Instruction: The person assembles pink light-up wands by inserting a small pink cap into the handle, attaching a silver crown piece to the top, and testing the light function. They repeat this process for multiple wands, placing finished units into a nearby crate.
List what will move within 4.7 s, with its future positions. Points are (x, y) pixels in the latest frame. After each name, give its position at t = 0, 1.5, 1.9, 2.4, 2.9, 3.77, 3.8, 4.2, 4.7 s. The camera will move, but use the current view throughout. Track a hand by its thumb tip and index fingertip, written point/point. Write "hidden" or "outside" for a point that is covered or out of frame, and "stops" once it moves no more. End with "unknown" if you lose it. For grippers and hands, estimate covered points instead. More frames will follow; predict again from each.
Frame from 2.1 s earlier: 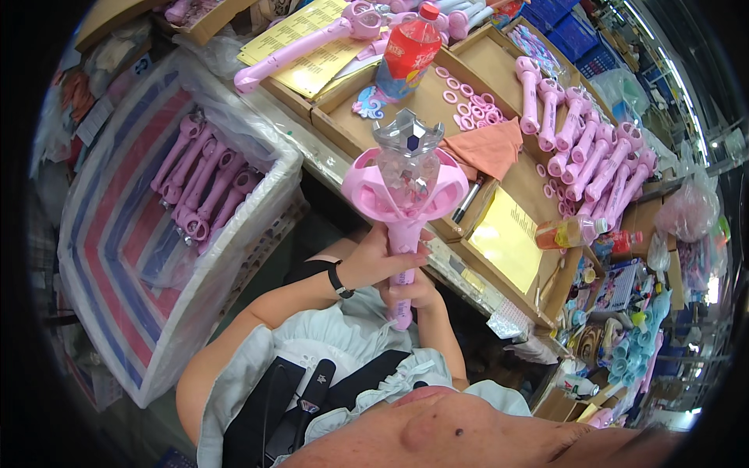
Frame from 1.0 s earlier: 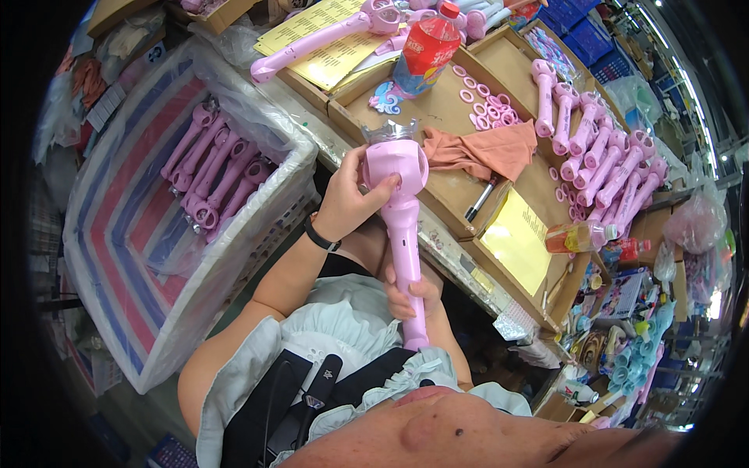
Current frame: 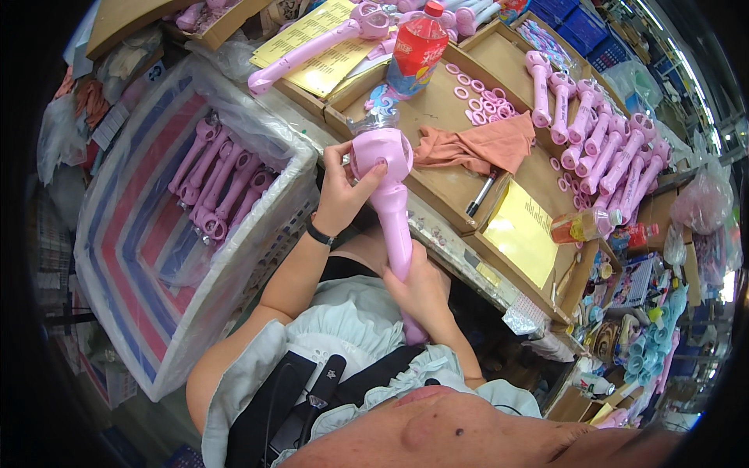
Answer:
pink wand with silver crown: (391, 211) (375, 217) (375, 216) (379, 217) (378, 217) (378, 218) (378, 218) (360, 222) (357, 212)
clear label with black text: hidden hidden hidden hidden hidden (527, 212) (527, 211) (548, 224) (512, 246)
left hand: (381, 170)/(357, 145) (326, 166)/(378, 163) (325, 165)/(377, 163) (330, 167)/(380, 165) (328, 167)/(378, 166) (328, 170)/(378, 168) (329, 171)/(379, 168) (330, 190)/(368, 178) (311, 208)/(321, 166)
right hand: (387, 270)/(406, 243) (531, 215)/(541, 203) (523, 213)/(534, 195) (524, 212)/(535, 197) (523, 214)/(533, 201) (523, 216)/(531, 210) (523, 217)/(531, 211) (557, 238)/(562, 233) (528, 250)/(531, 255)

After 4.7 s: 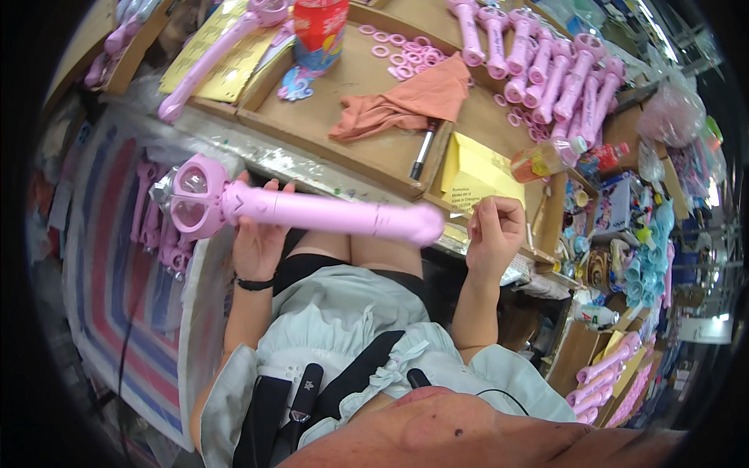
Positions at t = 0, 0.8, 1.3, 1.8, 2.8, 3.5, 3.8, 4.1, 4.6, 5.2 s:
pink wand with silver crown: (293, 211) (301, 220) (302, 220) (302, 220) (300, 230) (305, 106) (316, 98) (307, 110) (349, 104) (492, 24)
clear label with black text: (467, 201) (392, 205) (389, 205) (388, 204) (390, 203) (348, 176) (344, 173) (333, 185) (362, 173) hidden
left hand: (244, 222)/(246, 174) (297, 237)/(275, 197) unknown
right hand: (485, 203)/(491, 206) (408, 214)/(417, 216) (406, 214)/(414, 216) (404, 214)/(413, 215) (388, 215)/(407, 210) (360, 212)/(374, 187) (334, 221)/(355, 197) (325, 254)/(330, 223) (350, 229)/(364, 204) (485, 36)/(490, 45)

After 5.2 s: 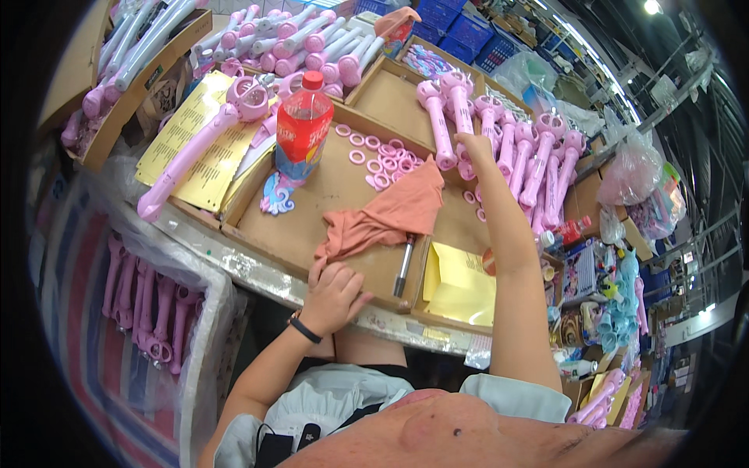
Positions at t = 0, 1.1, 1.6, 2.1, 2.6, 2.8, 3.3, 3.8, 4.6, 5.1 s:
pink wand with silver crown: (462, 121) (444, 115) stops
pink wand with silver crown: (202, 140) (202, 140) (204, 116) (205, 330) (327, 317) (356, 324) (367, 330) (377, 327) (375, 327) (357, 317)
left hand: (367, 296)/(361, 277) (254, 204)/(246, 184) (179, 157)/(163, 143) (201, 338)/(209, 300) (335, 325)/(323, 284) (379, 325)/(360, 281) (391, 336)/(373, 290) (398, 335)/(382, 286) (379, 365)/(362, 319) (328, 393)/(317, 360)
right hand: (456, 135)/(459, 142) (451, 287)/(467, 267) (478, 363)/(485, 356) (467, 357)/(473, 353) (469, 357)/(472, 354) (470, 357)/(474, 355) (448, 326)/(452, 324) (426, 310)/(427, 311) (413, 301)/(451, 260) (459, 294)/(396, 251)

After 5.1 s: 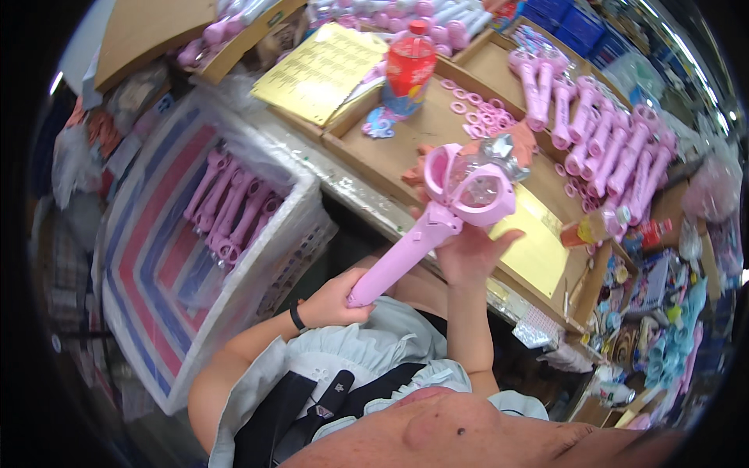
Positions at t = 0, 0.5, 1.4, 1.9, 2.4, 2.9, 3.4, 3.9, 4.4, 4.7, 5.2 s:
pink wand with silver crown: (424, 236) (427, 231) (318, 69) (311, 74) stops
pink wand with silver crown: hidden hidden hidden (250, 220) (259, 210) (200, 272) (287, 153) (441, 193) (463, 211) (487, 206) (568, 309)
salmon-orange cloth: (491, 145) (491, 145) (491, 145) (491, 145) (491, 145) (484, 161) (503, 182) (472, 205) (454, 196) (482, 208) (565, 299)
left hand: (370, 310)/(373, 275) (372, 291)/(370, 262) (276, 103)/(267, 88) (237, 232)/(237, 232) (244, 205)/(260, 215) (180, 261)/(188, 261) (299, 271)/(283, 222) (398, 283)/(401, 234) (405, 296)/(427, 254) (423, 269)/(430, 229) (427, 318)/(482, 331)
right hand: (523, 231)/(474, 179) (522, 231)/(480, 174) (486, 225)/(490, 222) (495, 226)/(496, 222) (485, 229)/(487, 226) (423, 162)/(436, 159) (489, 143)/(480, 145) (455, 180)/(463, 168) (491, 197)/(486, 181) (521, 196)/(529, 182) (610, 350)/(624, 325)

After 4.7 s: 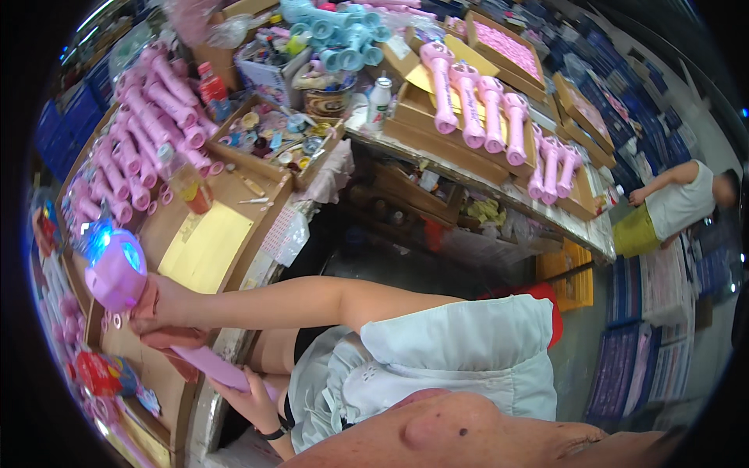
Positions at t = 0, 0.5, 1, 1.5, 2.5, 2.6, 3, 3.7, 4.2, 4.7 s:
pink wand with silver crown: (164, 333) (210, 265) (184, 266) (149, 287) (182, 417) (182, 415) (183, 409) (231, 407) stops
salmon-orange cloth: (167, 337) (197, 279) (179, 262) (220, 360) (289, 381) (291, 379) (298, 378) (196, 344) (198, 307) (221, 331)
left hand: (242, 372)/(207, 367) (267, 388)/(271, 329) (205, 363)/(196, 342) (203, 398)/(191, 370) (180, 440)/(170, 411) (182, 438)/(169, 413) (180, 439)/(162, 401) (198, 407)/(212, 386) (206, 404)/(220, 378) (205, 409)/(216, 377)
right hand: (134, 328)/(128, 309) (210, 240)/(187, 219) (166, 234)/(183, 209) (218, 386)/(204, 364) (293, 398)/(258, 388) (294, 395)/(260, 387) (297, 396)/(263, 386) (209, 393)/(177, 387) (190, 328)/(179, 316) (196, 353)/(178, 321)

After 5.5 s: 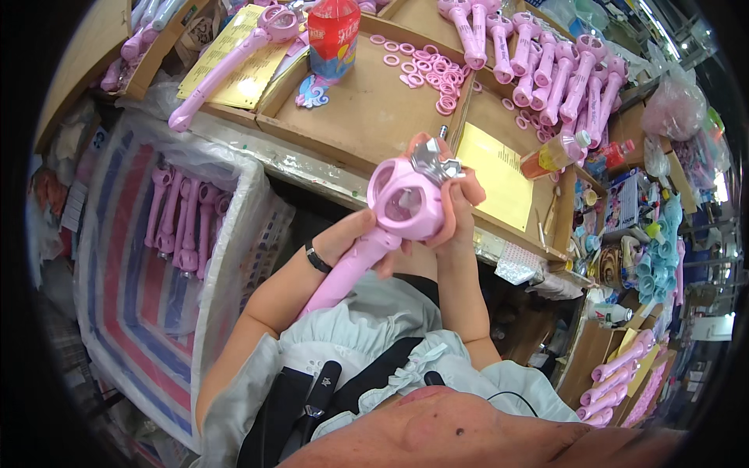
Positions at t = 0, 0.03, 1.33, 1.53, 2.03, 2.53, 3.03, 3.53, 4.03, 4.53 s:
pink wand with silver crown: (374, 246) (375, 247) (376, 241) (367, 245) (317, 220) (348, 230) (346, 226) (351, 232) (318, 225) (323, 225)
salmon-orange cloth: (454, 197) (454, 197) (445, 196) (442, 199) (439, 206) (428, 198) (414, 205) (436, 191) (381, 226) (392, 229)
left hand: (373, 217)/(402, 219) (367, 215)/(411, 229) (396, 232)/(375, 172) (357, 195)/(403, 208) (280, 171)/(348, 178) (324, 176)/(384, 185) (317, 173)/(381, 180) (325, 180)/(391, 188) (280, 177)/(339, 166) (285, 178)/(342, 173)
right hand: (451, 186)/(435, 159) (453, 190)/(436, 158) (452, 179)/(434, 164) (449, 181)/(433, 167) (500, 194)/(451, 170) (448, 237)/(411, 225) (423, 227)/(423, 217) (418, 223)/(431, 223) (410, 262)/(383, 265) (428, 255)/(423, 255)

